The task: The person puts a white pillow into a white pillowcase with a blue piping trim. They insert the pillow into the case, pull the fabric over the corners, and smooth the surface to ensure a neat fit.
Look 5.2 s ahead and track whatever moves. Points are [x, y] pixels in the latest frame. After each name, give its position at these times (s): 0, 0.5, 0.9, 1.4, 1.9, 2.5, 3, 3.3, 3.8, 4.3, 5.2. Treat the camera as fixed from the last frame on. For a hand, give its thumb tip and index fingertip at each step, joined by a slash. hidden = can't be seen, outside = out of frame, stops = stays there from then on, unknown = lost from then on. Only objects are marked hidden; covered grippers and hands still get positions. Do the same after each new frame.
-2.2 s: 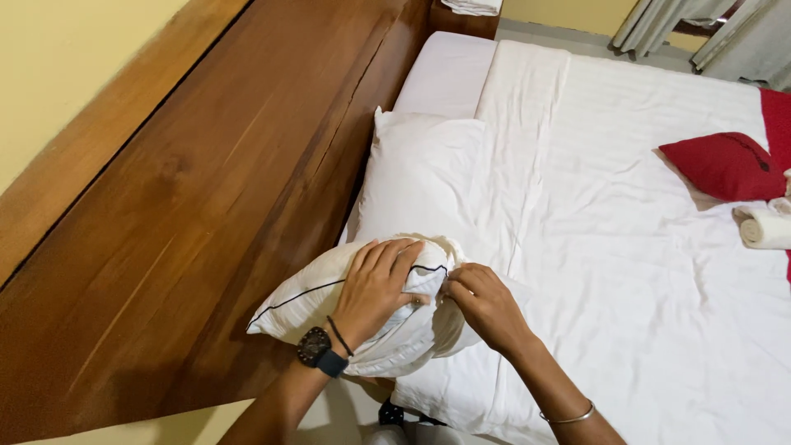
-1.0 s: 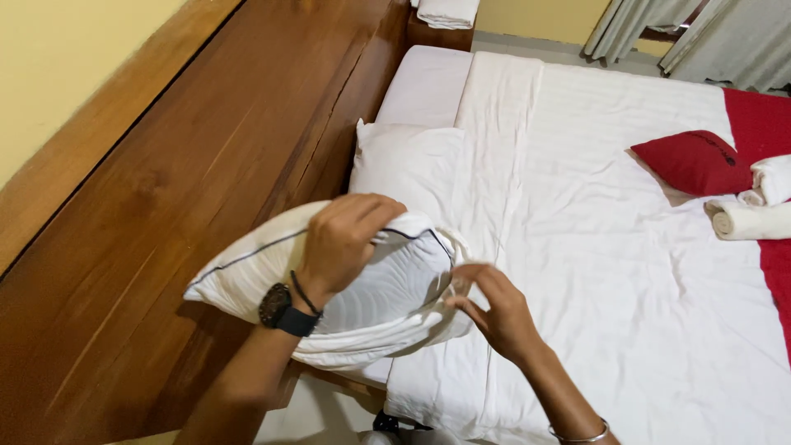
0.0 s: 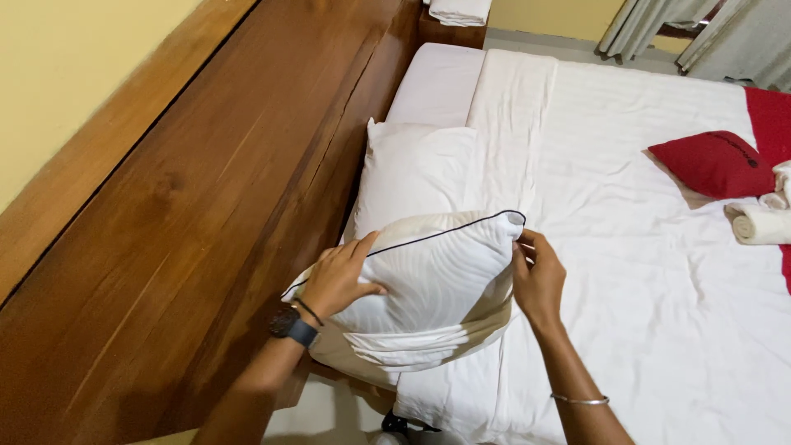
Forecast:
white pillow with dark blue piping: [414, 274] [463, 250] [474, 212] [461, 219] [452, 237] [443, 251] [420, 249] [425, 242] [422, 252] [435, 265] [463, 277]
white pillowcase: [426, 346] [436, 327] [423, 312] [418, 323] [425, 357] [443, 362] [436, 342] [433, 328] [436, 342] [442, 357] [459, 381]
left hand: [382, 293]/[375, 235] [418, 224]/[434, 207] [427, 156]/[442, 140] [427, 167]/[431, 159] [426, 213]/[426, 217] [458, 263]/[489, 215] [406, 224]/[431, 215] [406, 231]/[425, 208] [407, 222]/[419, 204] [441, 235]/[447, 223] [430, 247]/[450, 242]
right hand: [514, 248]/[516, 233] [433, 318]/[436, 290] [419, 324]/[417, 301] [418, 327]/[427, 297] [436, 322]/[436, 271] [486, 251]/[479, 229] [451, 267]/[454, 256] [431, 313]/[434, 287] [447, 336]/[442, 321] [455, 327]/[473, 308] [515, 315]/[514, 292]

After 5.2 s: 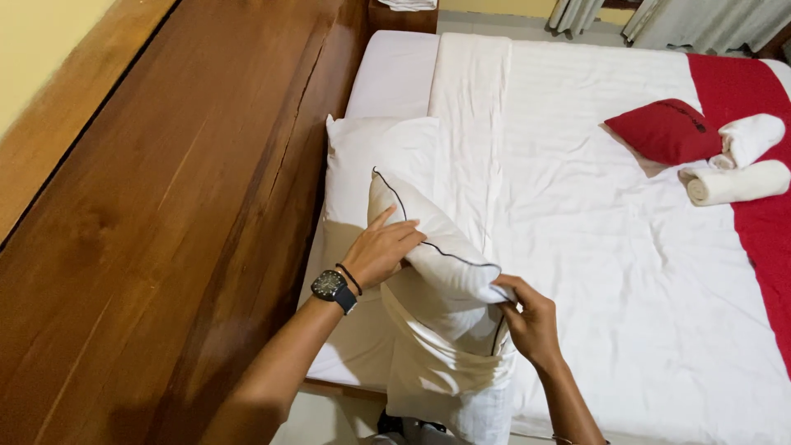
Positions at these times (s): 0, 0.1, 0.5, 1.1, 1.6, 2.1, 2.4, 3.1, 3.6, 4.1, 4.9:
white pillow with dark blue piping: [439, 272] [440, 275] [470, 264] [424, 256] [400, 291] [403, 287] [414, 292] [412, 288] [437, 263] [460, 242] [484, 251]
white pillowcase: [445, 377] [449, 378] [462, 354] [450, 337] [421, 373] [418, 372] [422, 375] [416, 373] [430, 371] [437, 350] [443, 367]
left hand: [404, 246]/[422, 238] [410, 248]/[424, 242] [452, 227]/[462, 222] [429, 186]/[442, 181] [408, 230]/[415, 229] [408, 226]/[417, 224] [443, 239]/[437, 237] [444, 262]/[445, 261] [397, 305]/[381, 260] [409, 264]/[414, 263] [458, 214]/[468, 206]
right hand: [494, 304]/[490, 282] [504, 300]/[503, 270] [443, 339]/[444, 317] [423, 362]/[414, 356] [416, 384]/[402, 368] [429, 380]/[412, 357] [418, 343]/[427, 315] [430, 296]/[432, 281] [499, 246]/[494, 243] [518, 216]/[524, 213] [561, 194]/[574, 191]

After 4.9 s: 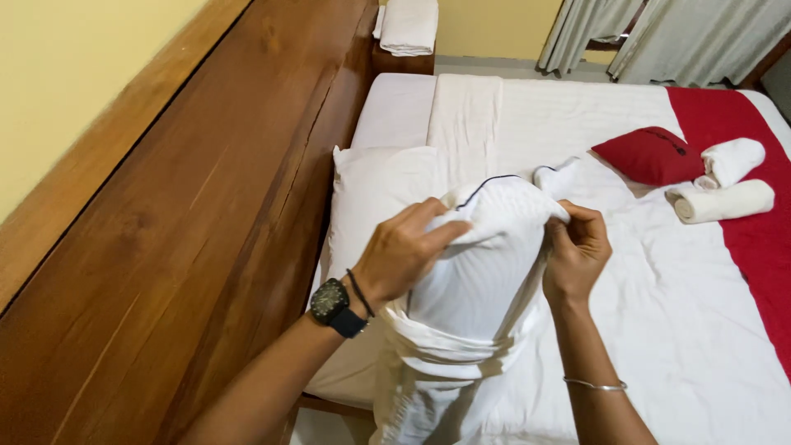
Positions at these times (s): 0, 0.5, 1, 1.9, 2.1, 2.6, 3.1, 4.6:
white pillow with dark blue piping: [480, 266] [420, 230] [408, 226] [384, 237] [377, 255] [388, 289] [375, 263] [360, 299]
white pillowcase: [445, 377] [410, 342] [426, 343] [440, 348] [451, 352] [474, 355] [448, 344] [460, 341]
left hand: [454, 232]/[463, 224] [439, 187]/[450, 170] [407, 160]/[413, 147] [433, 183]/[436, 175] [449, 263]/[452, 218] [442, 236]/[441, 244] [418, 212]/[429, 216] [418, 284]/[426, 278]
right hand: [547, 213]/[558, 210] [410, 335]/[423, 306] [433, 329]/[426, 320] [462, 266]/[452, 252] [469, 264]/[458, 256] [475, 281]/[480, 253] [465, 318]/[474, 307] [463, 286]/[451, 267]

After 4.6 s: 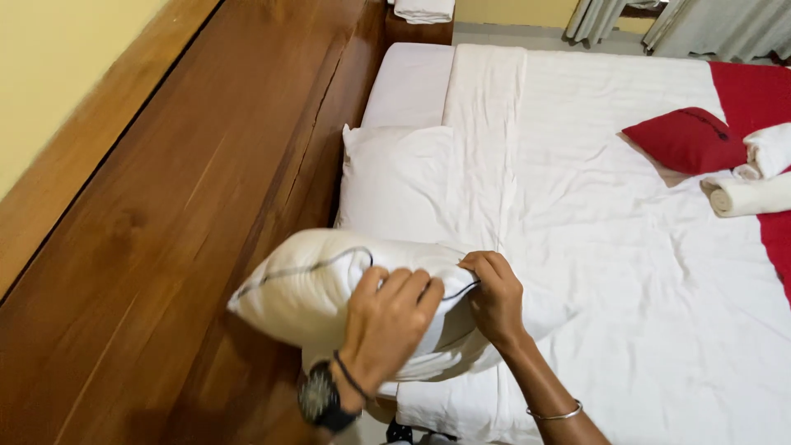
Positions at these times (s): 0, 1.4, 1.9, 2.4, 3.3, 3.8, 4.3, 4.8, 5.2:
white pillow with dark blue piping: [365, 297] [575, 327] [577, 345] [567, 375] [536, 368] [541, 374] [562, 351] [586, 356] [590, 370]
white pillowcase: [470, 346] [557, 238] [556, 241] [541, 274] [537, 268] [534, 264] [545, 256] [562, 253] [566, 259]
left hand: [427, 285]/[436, 279] [494, 263]/[498, 256] [550, 296]/[558, 291] [546, 325]/[551, 320] [482, 315]/[475, 314] [512, 342]/[490, 350] [524, 339]/[522, 335] [559, 342]/[552, 340] [549, 331]/[540, 332]
right hand: [475, 285]/[463, 266] [623, 306]/[635, 313] [632, 351]/[630, 343] [617, 358]/[609, 353] [521, 311]/[518, 312] [495, 331]/[487, 322] [518, 306]/[509, 302] [554, 294]/[543, 290] [547, 317]/[539, 311]

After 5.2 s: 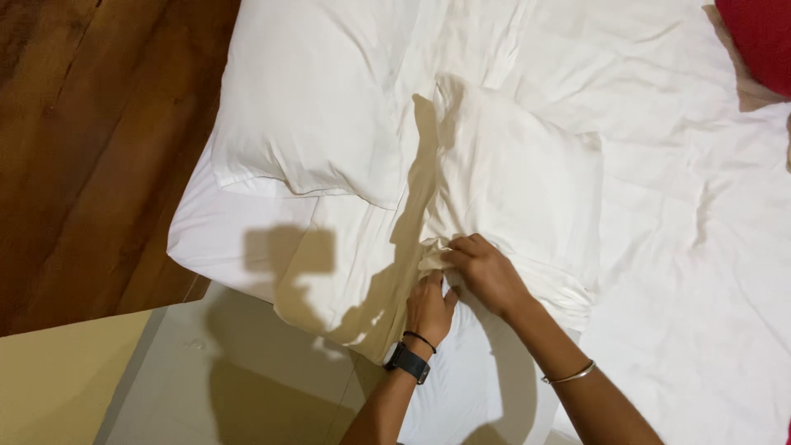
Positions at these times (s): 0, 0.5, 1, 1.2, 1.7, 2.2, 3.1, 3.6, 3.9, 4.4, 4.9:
white pillow with dark blue piping: [482, 352] [481, 339] [439, 333] [441, 337] [434, 339] [444, 343] [436, 338] [416, 341] [414, 346] [427, 347] [512, 350]
white pillowcase: [517, 198] [519, 197] [490, 193] [491, 193] [492, 196] [499, 197] [490, 198] [489, 200] [493, 198] [490, 182] [572, 171]
left hand: [453, 289]/[444, 285] [449, 316]/[449, 308] [366, 264]/[367, 261] [449, 293]/[443, 281] [478, 305]/[480, 296] [472, 309]/[476, 308] [434, 315]/[447, 308] [480, 323]/[476, 310] [462, 327]/[463, 307] [458, 328]/[451, 326] [475, 332]/[463, 332]
right hand: [455, 272]/[447, 261] [455, 234]/[455, 238] [463, 290]/[460, 254] [476, 287]/[481, 259] [499, 301]/[492, 286] [509, 275]/[499, 268] [527, 317]/[536, 300] [495, 312]/[495, 294] [485, 311]/[481, 291] [500, 280]/[494, 265] [570, 228]/[572, 218]

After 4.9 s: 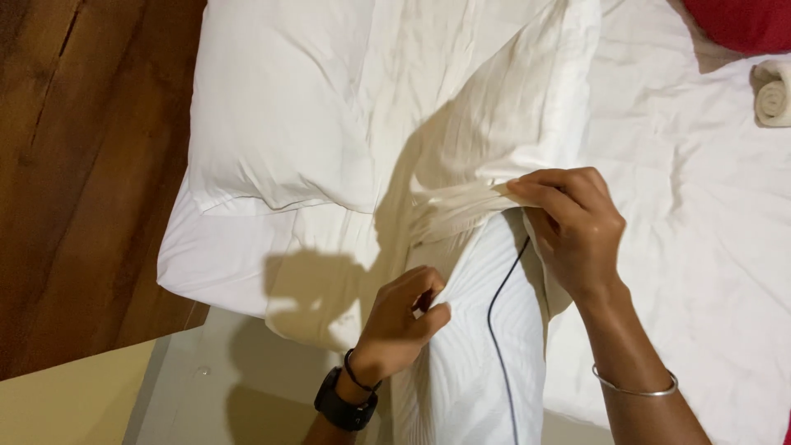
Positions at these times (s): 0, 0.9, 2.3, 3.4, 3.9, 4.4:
white pillow with dark blue piping: [476, 321] [411, 332] [399, 353] [409, 347] [407, 322] [401, 322]
white pillowcase: [507, 142] [438, 170] [475, 224] [472, 211] [476, 196] [476, 200]
left hand: [440, 310]/[426, 310] [385, 280]/[372, 270] [408, 288]/[391, 262] [400, 274]/[388, 259] [391, 229]/[393, 211] [369, 211]/[373, 206]
right hand: [515, 196]/[513, 187] [456, 282]/[481, 242] [414, 300]/[406, 268] [410, 269]/[392, 230] [440, 232]/[421, 218] [420, 250]/[398, 228]

